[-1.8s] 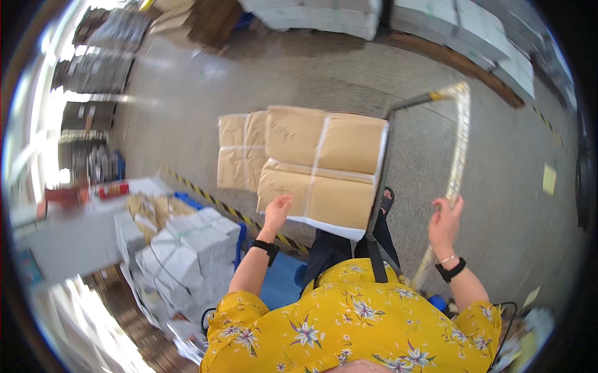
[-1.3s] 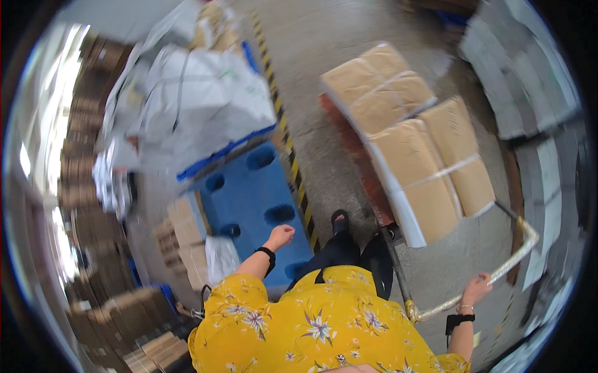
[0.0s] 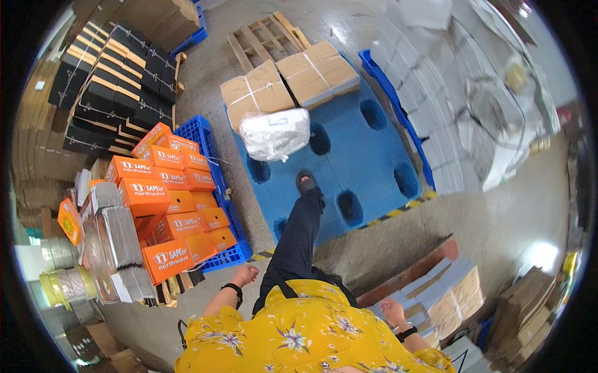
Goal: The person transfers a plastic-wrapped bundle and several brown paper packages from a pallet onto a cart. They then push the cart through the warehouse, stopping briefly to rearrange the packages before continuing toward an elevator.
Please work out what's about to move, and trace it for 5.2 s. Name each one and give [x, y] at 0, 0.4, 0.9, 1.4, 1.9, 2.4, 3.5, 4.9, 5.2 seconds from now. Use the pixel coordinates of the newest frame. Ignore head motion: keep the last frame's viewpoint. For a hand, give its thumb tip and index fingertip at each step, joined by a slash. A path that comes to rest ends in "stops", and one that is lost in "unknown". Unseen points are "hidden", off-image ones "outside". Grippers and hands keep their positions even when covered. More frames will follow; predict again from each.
strapped brown paper package: [318, 75] [318, 75] [318, 75] [318, 75] [322, 77] [318, 75] [353, 129] [370, 221] [426, 258]
left hand: [258, 271]/[258, 272] [238, 233]/[241, 235] [279, 257]/[281, 259] [311, 248]/[313, 250] [325, 247]/[329, 249] [320, 249]/[324, 251] [234, 248]/[238, 253] [366, 215]/[361, 212] [425, 242]/[421, 240]
right hand: [383, 303]/[382, 303] [387, 202]/[384, 208] [339, 96]/[342, 99] [320, 79]/[326, 72] [327, 81]/[332, 78] [322, 75]/[323, 76] [359, 128]/[365, 136] [371, 228]/[368, 235] [425, 256]/[419, 261]

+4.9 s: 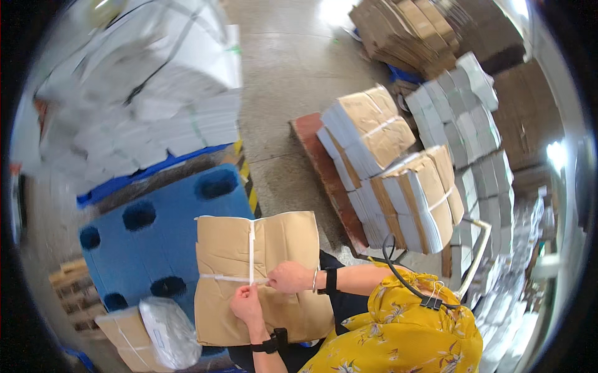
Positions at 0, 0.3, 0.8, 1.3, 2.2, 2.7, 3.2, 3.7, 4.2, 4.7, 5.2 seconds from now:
platform cart with tape-wrapped handle: [360, 219] [360, 219] [360, 219] [360, 219] [360, 219] [360, 219] [360, 219] [389, 231] [393, 230] [394, 218] [387, 218]
strapped brown paper package: [262, 277] [321, 215] [413, 104] [393, 116] [401, 123] [410, 127] [410, 127] [410, 127] [409, 122] [401, 117] [393, 100]
brown paper package with handwriting: [428, 198] [428, 198] [428, 198] [428, 198] [428, 198] [428, 198] [428, 198] [428, 198] [426, 195] [418, 190] [410, 180]
left hand: [254, 281]/[250, 286] [296, 219]/[293, 227] [401, 95]/[397, 98] [384, 117]/[380, 118] [391, 127]/[387, 129] [386, 112]/[384, 110] [452, 287]/[455, 270] [448, 298]/[458, 282] [448, 287]/[447, 285] [448, 283]/[449, 283] [442, 280]/[443, 281]
right hand: [271, 280]/[280, 280] [317, 223]/[323, 226] [416, 105]/[415, 114] [393, 119]/[393, 127] [398, 129]/[397, 135] [425, 199]/[428, 193] [411, 323]/[408, 321] [437, 314]/[435, 313] [479, 251]/[487, 240] [470, 237]/[471, 231] [468, 235]/[471, 231]

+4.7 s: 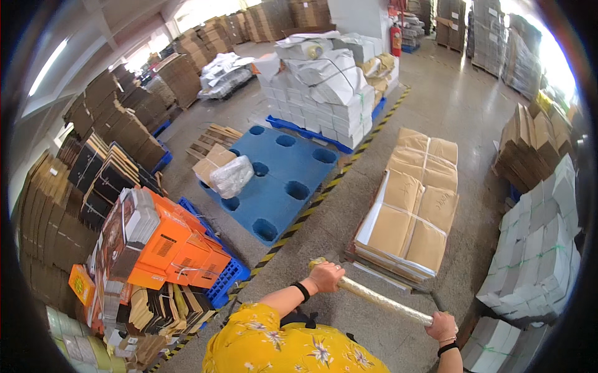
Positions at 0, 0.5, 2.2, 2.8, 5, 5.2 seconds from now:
platform cart with tape-wrapped handle: [392, 266] [386, 249] [421, 144] [423, 112] [449, 76] [453, 77]
strapped brown paper package: [425, 157] [424, 142] [440, 90] [444, 77] [474, 71] [479, 74]
brown paper package with handwriting: [411, 222] [405, 200] [433, 113] [435, 91] [461, 71] [465, 73]
left hand: [338, 280]/[338, 275] [333, 244]/[331, 241] [396, 110]/[395, 107] [400, 79]/[401, 77] [436, 54]/[438, 54] [441, 55]/[442, 55]
right hand: [427, 325]/[435, 321] [420, 300]/[426, 298] [454, 146]/[457, 143] [444, 105]/[446, 103] [452, 65]/[454, 65] [455, 66]/[457, 67]

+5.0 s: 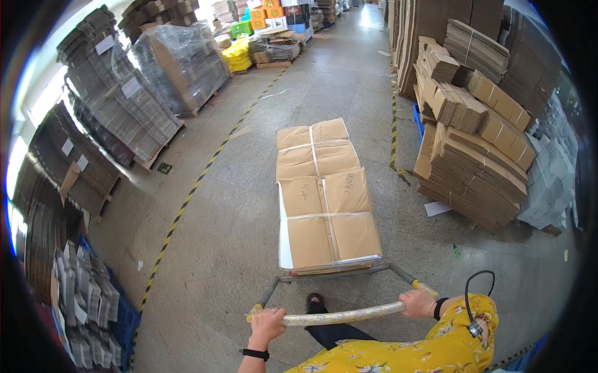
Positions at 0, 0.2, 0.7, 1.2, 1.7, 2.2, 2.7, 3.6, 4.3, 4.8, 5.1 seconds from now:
platform cart with tape-wrapped handle: [332, 273] [319, 239] [293, 173] [285, 126] [290, 96] [306, 83] [334, 75] [359, 58] [360, 43] [354, 36] [351, 32]
strapped brown paper package: [315, 149] [310, 128] [301, 94] [304, 73] [313, 57] [327, 52] [345, 46] [357, 36] [356, 25] [352, 21] [350, 19]
brown paper package with handwriting: [329, 218] [319, 191] [299, 140] [296, 105] [300, 80] [314, 71] [336, 64] [359, 51] [358, 36] [353, 30] [350, 27]
left hand: [282, 321]/[283, 316] [269, 286]/[269, 280] [243, 205]/[244, 201] [239, 142]/[240, 140] [247, 105]/[249, 105] [264, 86]/[265, 85] [291, 79]/[291, 78] [338, 63]/[337, 61] [344, 48]/[343, 45] [337, 39]/[336, 37] [334, 34]/[334, 33]
right hand: [402, 311]/[405, 303] [387, 286]/[390, 278] [341, 221]/[345, 214] [309, 156]/[312, 151] [296, 109]/[298, 106] [309, 95]/[311, 93] [345, 83]/[347, 81] [383, 64]/[385, 64] [381, 48]/[382, 47] [371, 40]/[371, 39] [366, 36]/[366, 34]

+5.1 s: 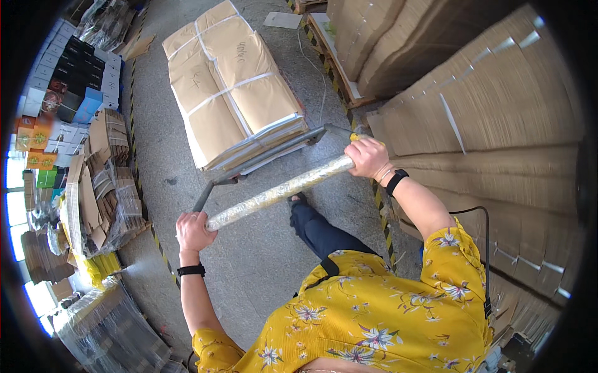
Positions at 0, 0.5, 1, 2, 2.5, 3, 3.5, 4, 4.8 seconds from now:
platform cart with tape-wrapped handle: [262, 157] [210, 69] [190, 26] outside outside outside outside outside outside
strapped brown paper package: [204, 37] outside outside outside outside outside outside outside outside
brown paper package with handwriting: [234, 96] [198, 30] outside outside outside outside outside outside outside
left hand: [211, 227]/[205, 222] [166, 129]/[162, 124] [154, 65]/[153, 64] outside outside outside outside outside outside
right hand: [350, 160]/[352, 154] [281, 69]/[284, 63] [245, 20]/[244, 15] outside outside outside outside outside outside

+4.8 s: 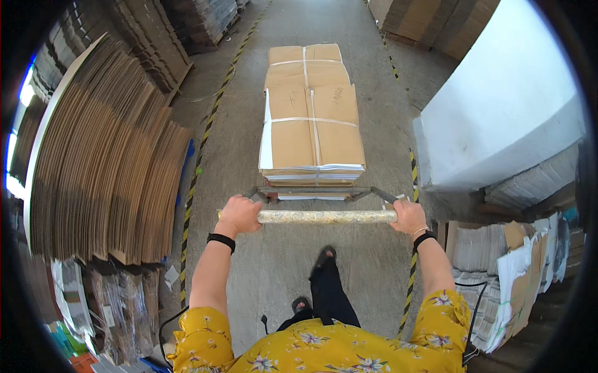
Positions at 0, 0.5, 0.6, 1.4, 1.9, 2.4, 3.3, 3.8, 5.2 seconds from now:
platform cart with tape-wrapped handle: [313, 189] [304, 94] [305, 79] [300, 19] [300, 3] outside outside outside outside
strapped brown paper package: [306, 65] [302, 16] [302, 10] outside outside outside outside outside outside
brown paper package with handwriting: [311, 127] [305, 54] [305, 44] [303, 2] outside outside outside outside outside
left hand: [258, 224]/[254, 214] [256, 118]/[253, 111] [261, 100]/[258, 95] [268, 27]/[267, 25] [275, 9]/[273, 8] outside outside outside outside
right hand: [391, 222]/[398, 211] [368, 122]/[373, 114] [367, 105]/[371, 98] [340, 30]/[343, 30] [332, 11]/[335, 10] outside outside outside outside

